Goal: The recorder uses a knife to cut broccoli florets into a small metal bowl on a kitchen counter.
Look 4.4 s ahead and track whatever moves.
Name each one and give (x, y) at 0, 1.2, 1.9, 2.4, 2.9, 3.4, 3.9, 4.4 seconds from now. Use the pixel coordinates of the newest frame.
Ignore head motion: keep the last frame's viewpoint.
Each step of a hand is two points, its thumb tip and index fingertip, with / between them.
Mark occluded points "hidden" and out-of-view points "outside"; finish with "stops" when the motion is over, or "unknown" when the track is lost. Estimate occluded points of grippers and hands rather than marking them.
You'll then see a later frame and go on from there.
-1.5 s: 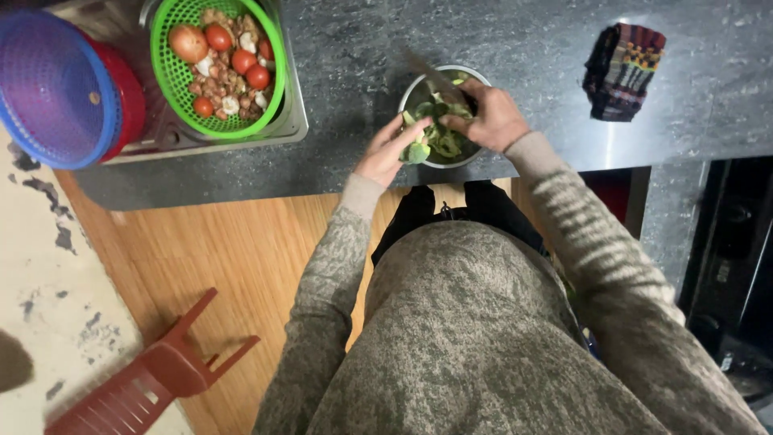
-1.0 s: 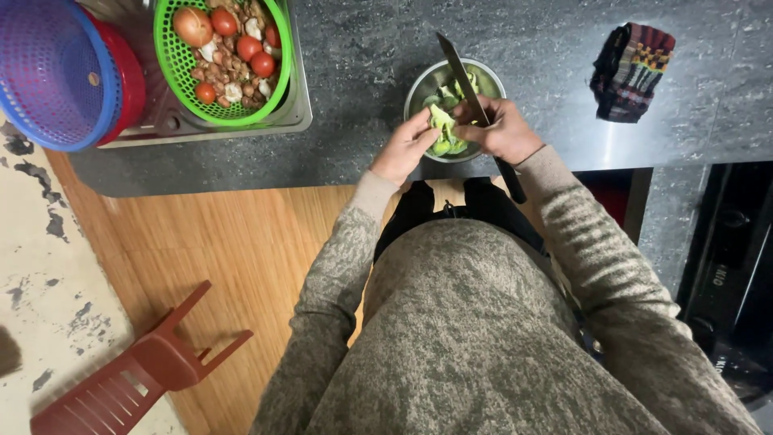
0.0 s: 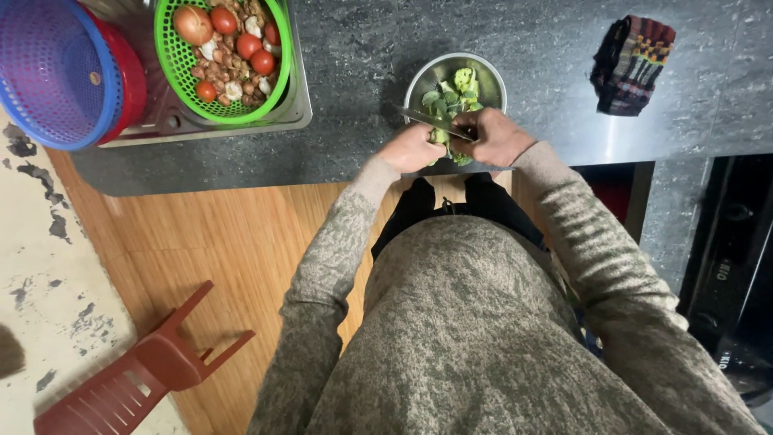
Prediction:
large kitchen knife with dark handle: (449, 127) (473, 87) (500, 98) (483, 112) (488, 136) stops
broccoli floret: (440, 135) (427, 128) (453, 116) (459, 101) (456, 90) (463, 97) stops
left hand: (443, 151)/(440, 152) (417, 117)/(436, 105) (443, 113)/(432, 98) (441, 108)/(426, 87) (441, 88)/(443, 77) (454, 99)/(462, 90) stops
right hand: (455, 147)/(453, 145) (481, 119)/(482, 95) (473, 130)/(480, 120) (465, 137)/(475, 108) (498, 147)/(482, 123) (498, 145)/(484, 118) (497, 144)/(484, 122) (501, 148)/(490, 126)

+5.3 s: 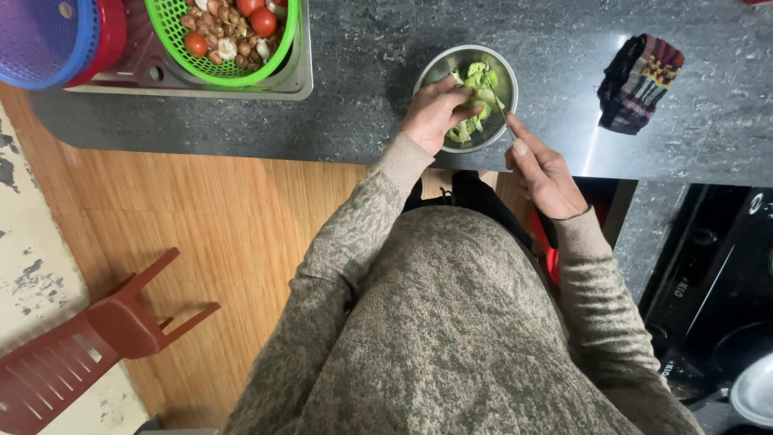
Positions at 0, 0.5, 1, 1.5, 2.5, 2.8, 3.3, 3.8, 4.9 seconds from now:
large kitchen knife with dark handle: (506, 121) (502, 126) (502, 122) (504, 120) (505, 122) (502, 121) (502, 126) (503, 130) (549, 131)
broccoli floret: (481, 92) (484, 95) (484, 91) (486, 87) (490, 87) (489, 87) (489, 93) (466, 122) hidden
left hand: (467, 90)/(475, 88) (474, 95)/(481, 96) (473, 95)/(484, 92) (475, 88)/(479, 86) (480, 89)/(484, 77) (480, 91)/(485, 79) (475, 101)/(481, 84) (464, 112)/(471, 95) (460, 86)/(455, 54)
right hand: (516, 145)/(509, 118) (514, 146)/(503, 119) (513, 147)/(504, 121) (511, 142)/(503, 113) (510, 136)/(506, 107) (510, 138)/(507, 110) (504, 130)/(512, 92) (513, 121)/(493, 105) (558, 105)/(539, 130)

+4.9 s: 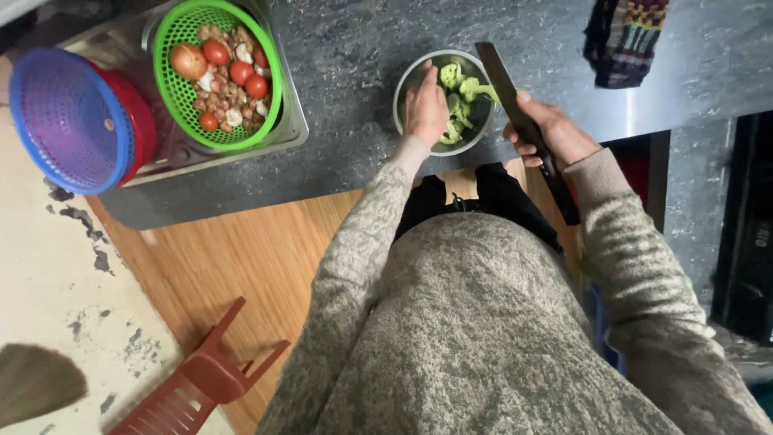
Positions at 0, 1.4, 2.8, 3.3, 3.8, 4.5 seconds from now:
large kitchen knife with dark handle: (519, 118) (485, 116) (495, 126) (485, 120) (472, 124) (476, 122)
broccoli floret: hidden (449, 96) (456, 101) (449, 78) (434, 69) (450, 75)
left hand: (441, 91)/(430, 62) (450, 106)/(434, 78) (450, 105)/(436, 80) (438, 75)/(433, 57) (427, 73)/(416, 44) (440, 79)/(434, 51)
right hand: (519, 92)/(510, 120) (496, 107)/(477, 125) (499, 121)/(476, 103) (497, 133)/(478, 116) (485, 148)/(480, 120) (487, 146)/(489, 113)

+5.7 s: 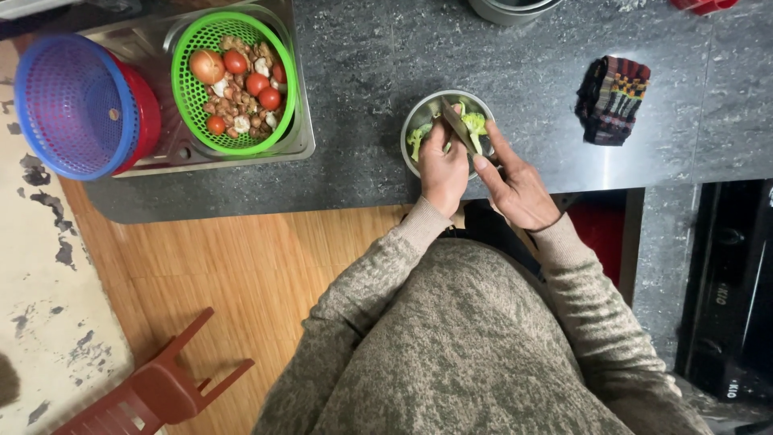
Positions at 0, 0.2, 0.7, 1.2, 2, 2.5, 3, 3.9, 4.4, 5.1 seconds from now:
large kitchen knife with dark handle: (469, 143) (468, 141) (473, 148) (485, 156) (514, 163) (520, 165) (511, 159) (507, 159) (477, 141) (436, 160)
broccoli floret: (460, 118) (457, 120) (434, 136) (434, 119) hidden hidden hidden hidden hidden hidden
left hand: (463, 133)/(459, 105) (465, 138)/(462, 114) (431, 128)/(431, 106) (438, 126)/(416, 106) (434, 149)/(461, 126) (433, 141)/(433, 98) (439, 137)/(421, 106) (446, 147)/(420, 126) (412, 150)/(380, 140) (452, 194)/(453, 175)
right hand: (476, 163)/(491, 123) (476, 158)/(492, 114) (477, 128)/(457, 116) (486, 136)/(480, 170) (518, 142)/(503, 171) (524, 151)/(504, 157) (515, 145)/(500, 171) (513, 135)/(495, 161) (474, 168)/(501, 115) (503, 124)/(545, 74)

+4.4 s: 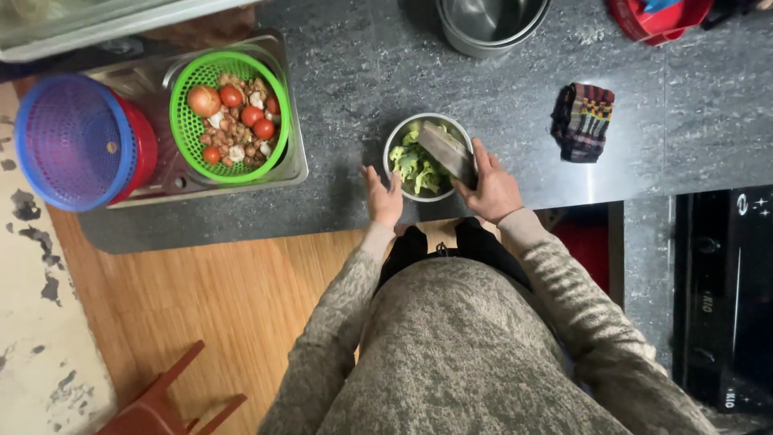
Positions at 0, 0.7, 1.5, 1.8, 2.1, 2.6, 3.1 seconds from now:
large kitchen knife with dark handle: (457, 162) (420, 180) (352, 229) (327, 253) (309, 308) (346, 209) (354, 187)
dark plaid cloth: (582, 122) (582, 122) (360, 261) (329, 295) (306, 211) (640, 136) (599, 153)
left hand: (397, 171)/(367, 163) (436, 211)/(436, 194) (364, 268)/(387, 270) (338, 303)/(361, 304) (327, 331)/(351, 335) (374, 211)/(370, 209) (380, 189)/(376, 188)
right hand: (455, 186)/(477, 138) (479, 145)/(514, 100) (366, 249)/(362, 244) (331, 286)/(333, 282) (313, 202)/(319, 180) (630, 154)/(654, 128) (612, 161)/(631, 155)

